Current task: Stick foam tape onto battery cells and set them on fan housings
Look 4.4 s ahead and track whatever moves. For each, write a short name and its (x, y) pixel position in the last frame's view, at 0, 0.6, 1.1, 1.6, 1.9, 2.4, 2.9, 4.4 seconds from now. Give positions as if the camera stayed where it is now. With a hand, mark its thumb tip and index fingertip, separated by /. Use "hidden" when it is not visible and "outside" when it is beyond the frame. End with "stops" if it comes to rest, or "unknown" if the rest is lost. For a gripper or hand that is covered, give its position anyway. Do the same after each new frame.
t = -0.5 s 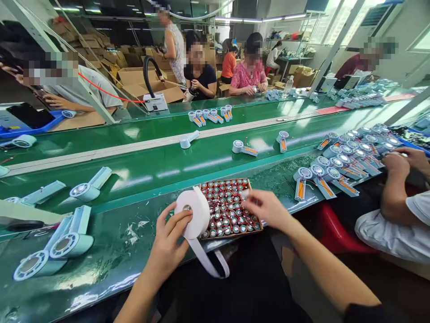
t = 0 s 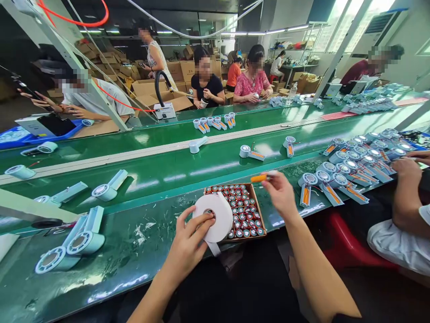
white foam tape roll: (213, 217) (227, 206) (216, 198) (214, 198) (214, 198) (214, 198) (214, 198) (213, 219)
orange battery cell: (259, 178) (267, 190) (348, 199) (322, 201) (307, 194) (255, 157) (228, 161) (266, 148)
light blue fan housing: (198, 144) (198, 144) (198, 144) (214, 137) (225, 156) (224, 160) (226, 161) (261, 147)
left hand: (200, 229)/(215, 221) (223, 219)/(235, 211) (216, 188)/(217, 183) (214, 135)/(210, 133) (224, 156)/(220, 153) (224, 164)/(222, 162) (228, 159)/(225, 157) (215, 246)/(210, 229)
right hand: (261, 180)/(262, 174) (251, 197)/(247, 191) (349, 191)/(349, 185) (322, 199)/(324, 197) (308, 193)/(312, 188) (254, 161)/(259, 151) (230, 165)/(229, 162) (249, 194)/(242, 191)

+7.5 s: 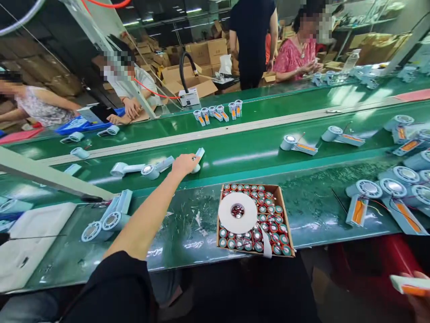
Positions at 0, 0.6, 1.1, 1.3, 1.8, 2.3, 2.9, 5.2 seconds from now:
white foam tape roll: (237, 212) (237, 212) (237, 212) (237, 212) (227, 205) (213, 199) (229, 209) (237, 217)
orange battery cell: hidden (278, 153) (286, 155) (290, 155) (304, 157) stops
orange battery cell: hidden hidden hidden hidden hidden (279, 198) (274, 206) (260, 165)
light blue fan housing: (197, 160) (250, 164) (244, 156) (260, 146) (297, 152) stops
light blue fan housing: (157, 168) (157, 168) (157, 168) (157, 168) (157, 168) (157, 168) (157, 168) (236, 171)
left hand: (203, 160)/(201, 162) (247, 166)/(248, 166) (251, 148)/(248, 148) (246, 157)/(245, 150) (231, 226)/(230, 209) (214, 218)/(214, 207) (227, 227)/(234, 216) (240, 167)/(237, 166)

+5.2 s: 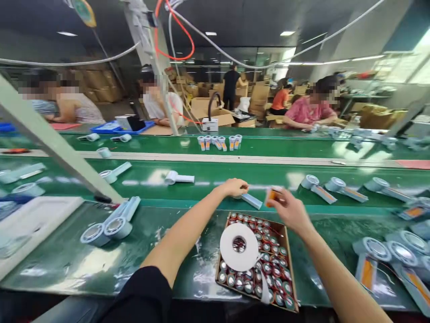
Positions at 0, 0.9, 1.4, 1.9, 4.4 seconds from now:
white foam tape roll: (239, 246) (235, 244) (229, 213) (206, 217) (239, 250)
orange battery cell: (272, 196) (317, 203) (381, 213) stops
light blue fan housing: (247, 197) (273, 182) (375, 206) stops
light blue fan housing: (179, 179) (179, 179) (179, 179) (179, 179) (233, 187)
left hand: (249, 194)/(246, 192) (228, 253)/(239, 249) (223, 238)/(232, 228) (209, 236)/(212, 221) (247, 190)/(245, 185)
right hand: (261, 196)/(263, 190) (276, 190)/(273, 189) (255, 250)/(247, 245) (285, 236)/(281, 234) unknown

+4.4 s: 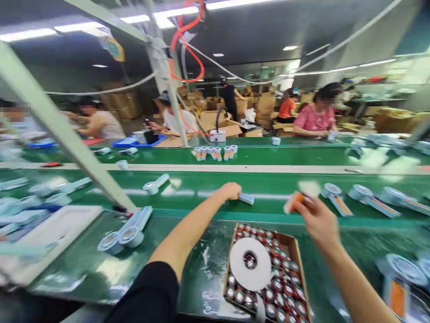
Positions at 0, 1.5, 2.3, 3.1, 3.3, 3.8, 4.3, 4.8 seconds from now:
white foam tape roll: (250, 263) (249, 235) (211, 224) (230, 256) (232, 257) (234, 253) (253, 264) (268, 287)
orange battery cell: hidden hidden hidden (294, 255) (291, 260) (336, 237) (290, 298) (318, 289)
light blue fan housing: (242, 196) (368, 195) stops
left hand: (257, 199)/(255, 194) (248, 253)/(258, 241) (223, 252)/(218, 229) (229, 297)/(235, 263) (232, 294)/(237, 263) (226, 277)/(238, 262) (232, 275)/(255, 275) (274, 322)/(277, 295)

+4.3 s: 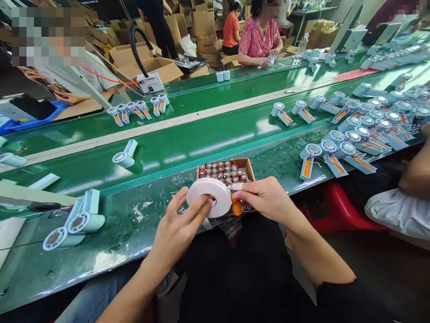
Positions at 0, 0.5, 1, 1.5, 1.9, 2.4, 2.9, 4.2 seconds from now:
white foam tape roll: (209, 197) (222, 206) (209, 189) stops
orange battery cell: (236, 204) (255, 189) (274, 176) (290, 166) (220, 141) (222, 148) (231, 148) (239, 150)
light blue fan housing: (125, 154) (125, 154) (125, 154) (209, 146) (217, 149) (218, 147) (226, 146) (234, 148)
left hand: (194, 213)/(211, 204) (231, 223)/(230, 207) (178, 162)/(177, 155) (203, 154)/(202, 149) (215, 151)/(213, 148) (220, 143)/(216, 141) (225, 142)/(221, 140) (236, 142)/(233, 140)
right hand: (236, 193)/(238, 201) (260, 182)/(262, 173) unknown

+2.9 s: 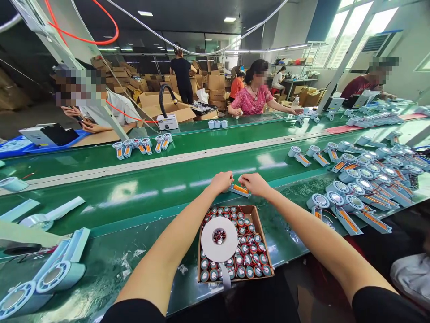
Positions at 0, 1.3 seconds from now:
orange battery cell: (241, 189) (249, 192)
light blue fan housing: (236, 188) (245, 191)
left hand: (235, 181)/(231, 179) (246, 182)/(242, 180)
right hand: (240, 180)/(240, 185) (246, 190)/(248, 190)

